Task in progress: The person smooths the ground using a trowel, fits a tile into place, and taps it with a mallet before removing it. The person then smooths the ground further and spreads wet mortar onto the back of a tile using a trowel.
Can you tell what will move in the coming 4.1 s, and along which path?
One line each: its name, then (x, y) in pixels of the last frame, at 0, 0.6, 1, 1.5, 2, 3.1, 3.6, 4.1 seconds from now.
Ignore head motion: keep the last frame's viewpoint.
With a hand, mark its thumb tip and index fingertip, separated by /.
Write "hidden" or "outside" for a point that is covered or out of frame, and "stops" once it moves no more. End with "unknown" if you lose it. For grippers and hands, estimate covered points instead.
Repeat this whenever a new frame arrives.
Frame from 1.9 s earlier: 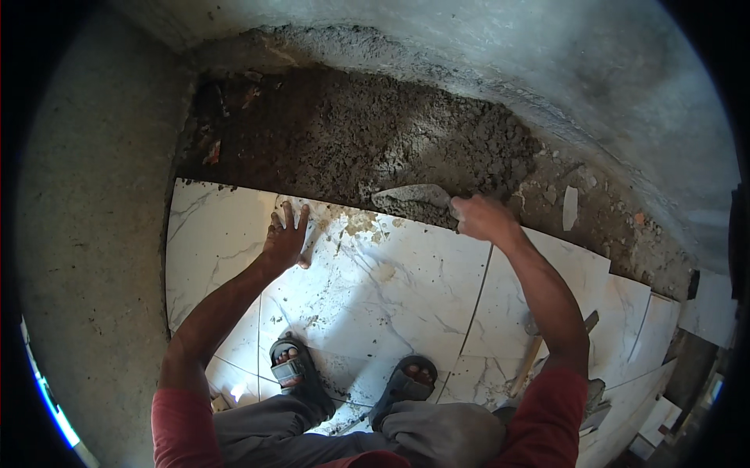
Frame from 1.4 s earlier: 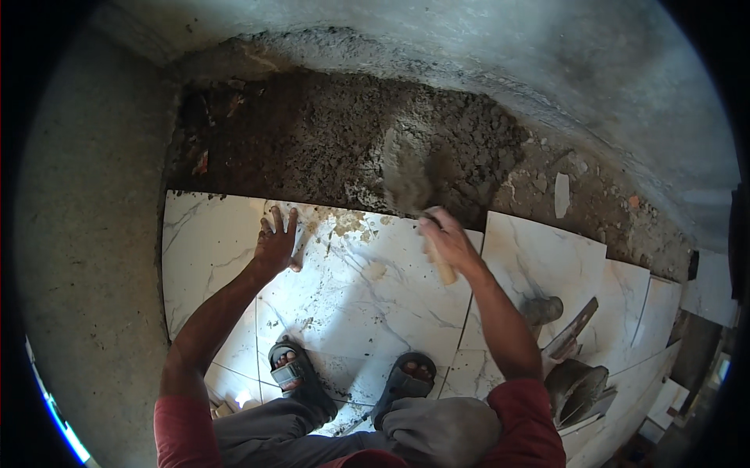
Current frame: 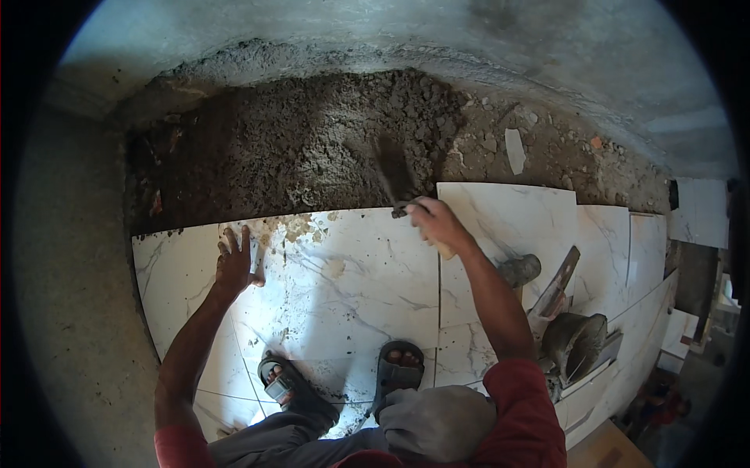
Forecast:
pointed trowel with wooden handle: (401, 187) (418, 175) (425, 178) (442, 165) (408, 117) (401, 117) (345, 112) (376, 117)
right hand: (412, 206)/(412, 215) (428, 195)/(428, 208) (434, 195)/(434, 210) (453, 181)/(446, 192) (419, 142)/(418, 150) (401, 124)/(402, 132) (361, 137)/(364, 135) (379, 126)/(383, 135)

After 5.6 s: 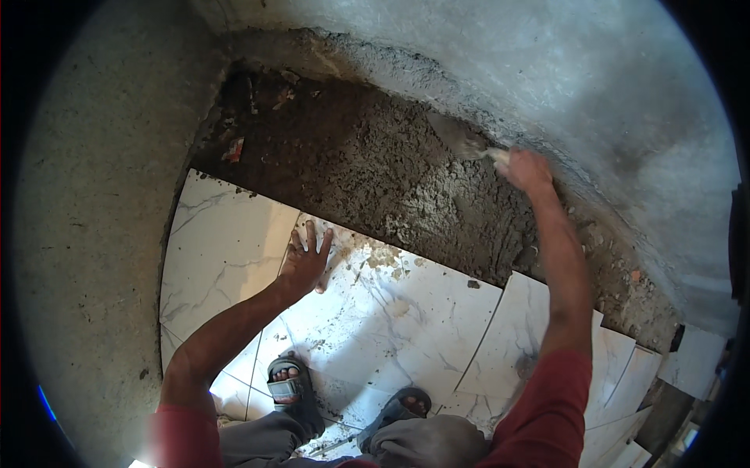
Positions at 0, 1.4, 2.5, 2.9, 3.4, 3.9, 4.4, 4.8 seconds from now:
pointed trowel with wooden handle: (466, 144) (449, 187) (487, 175) (545, 335) (565, 349) stops
left hand: (319, 290)/(327, 231) (312, 286)/(323, 230) (310, 289)/(319, 230) (305, 285)/(317, 223) (302, 281)/(305, 231) (273, 344)/(258, 313) (276, 329)/(265, 314) (264, 314)/(261, 308)
right hand: (499, 170)/(507, 158) (508, 203)/(509, 196) (523, 225)/(532, 225) (516, 369)/(519, 374) (545, 372)/(554, 378) (505, 373)/(517, 365) (439, 397)/(453, 385) (446, 386)/(453, 375)

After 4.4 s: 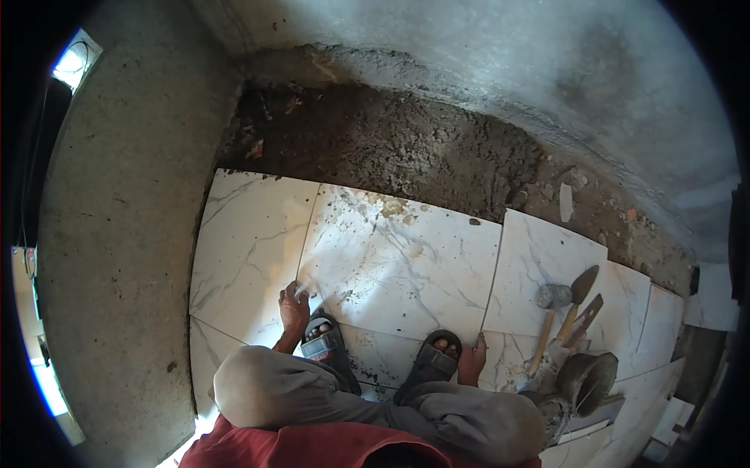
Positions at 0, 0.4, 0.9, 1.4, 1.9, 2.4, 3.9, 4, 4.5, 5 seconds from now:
stained white marble-pattern tile: (400, 262) (400, 258) (393, 262) (392, 262) (378, 267) (411, 169) (420, 243) (425, 211) (420, 162) (421, 156)
left hand: (305, 294)/(294, 282) (293, 280)/(290, 278) (293, 278)/(293, 281) (284, 279)/(286, 284) (240, 249)/(254, 255) (267, 114)/(283, 133) (264, 211)/(259, 228) (274, 178)/(274, 191) (322, 151)/(328, 151) (325, 146)/(331, 146)
right hand: (467, 345)/(480, 334) (473, 335)/(478, 325) (476, 325)/(479, 321) (494, 316)/(492, 329) (546, 307)/(538, 302) (581, 170)/(560, 190) (520, 240)/(510, 244) (532, 220)/(521, 219) (509, 174)/(506, 179) (504, 164)/(502, 167)

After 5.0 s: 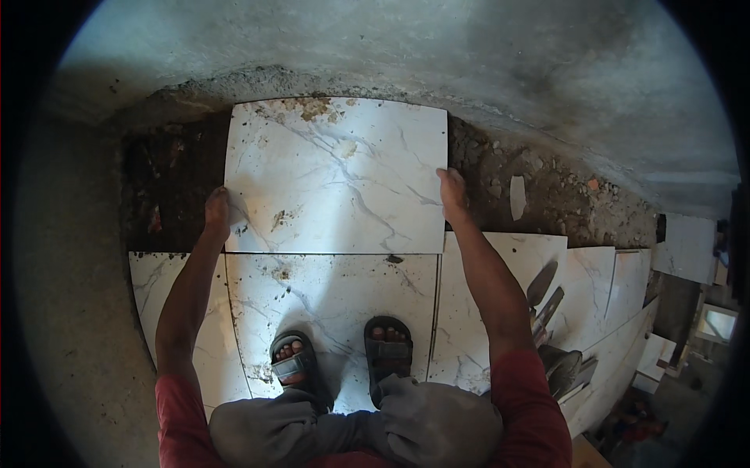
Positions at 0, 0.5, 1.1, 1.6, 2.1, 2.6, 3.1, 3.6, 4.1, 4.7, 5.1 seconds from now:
rubber mallet with wooden handle: (513, 323) (513, 323) (513, 323) (513, 323) (513, 323) (507, 329) (485, 200) (427, 181) (393, 213) (378, 214) (395, 200)
left hand: (226, 191)/(234, 186) (226, 196)/(233, 191) (239, 226)/(233, 214) (234, 251)/(227, 222) (233, 249)/(229, 222) (239, 250)/(229, 221) (245, 249)/(226, 218) unknown
right hand: (441, 171)/(439, 171) (436, 177)/(437, 168) (436, 232)/(446, 205) (437, 252)/(441, 230) (438, 254)/(438, 242) (494, 344)/(513, 342) (473, 246)/(475, 242) (429, 232)/(434, 227) (412, 253)/(418, 237) (386, 259)/(392, 253) (408, 244)/(415, 245)

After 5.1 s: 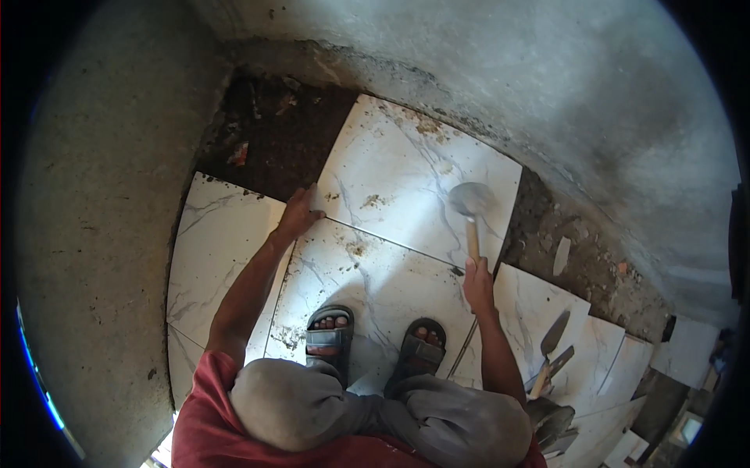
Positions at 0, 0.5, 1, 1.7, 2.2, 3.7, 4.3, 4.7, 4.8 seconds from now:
rubber mallet with wooden handle: (471, 220) (501, 241) (439, 203) (424, 180) (285, 105) (496, 217) (502, 238) (478, 250) (492, 257)
left hand: (322, 216)/(313, 184) (318, 214)/(310, 184) (348, 247)/(350, 222) (373, 267)/(371, 233) (376, 262)/(372, 231) (322, 215)/(312, 193) stops
right hand: (472, 258)/(475, 263) (485, 280)/(487, 286) (450, 245)/(457, 248) (445, 221)/(457, 221) (352, 125)/(346, 105) (489, 277)/(501, 267) (469, 281)/(462, 292) (449, 288)/(443, 298) (451, 289)/(446, 298)

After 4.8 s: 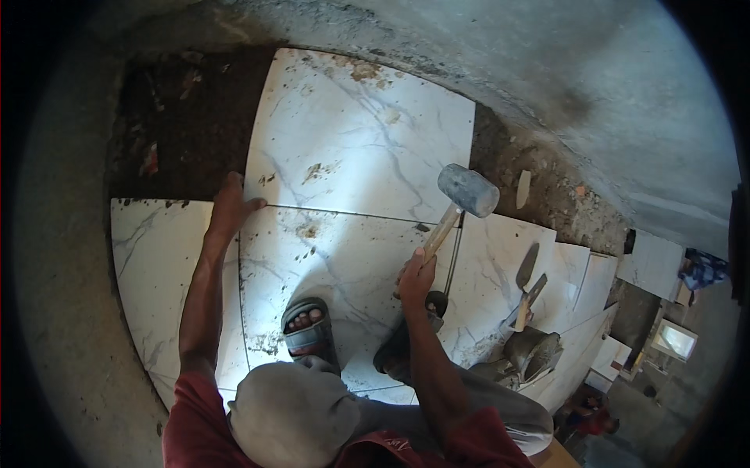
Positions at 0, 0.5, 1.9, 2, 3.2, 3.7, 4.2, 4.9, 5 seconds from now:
rubber mallet with wooden handle: (456, 211) (358, 264) (350, 304) stops
left hand: (256, 203)/(237, 182) (260, 205)/(239, 185) (321, 244)/(319, 222) (314, 245)/(313, 228) (236, 212)/(222, 198) (235, 210)/(224, 197) (237, 208)/(225, 195) (231, 192)/(227, 193) (230, 193)/(226, 193)
right hand: (415, 248)/(411, 257) (353, 316)/(355, 329) (413, 272)/(410, 249) (426, 296)/(427, 285) (410, 315)/(412, 310) (411, 284)/(407, 282) (420, 260)/(418, 255) (386, 285)/(385, 279) (376, 291)/(376, 285)

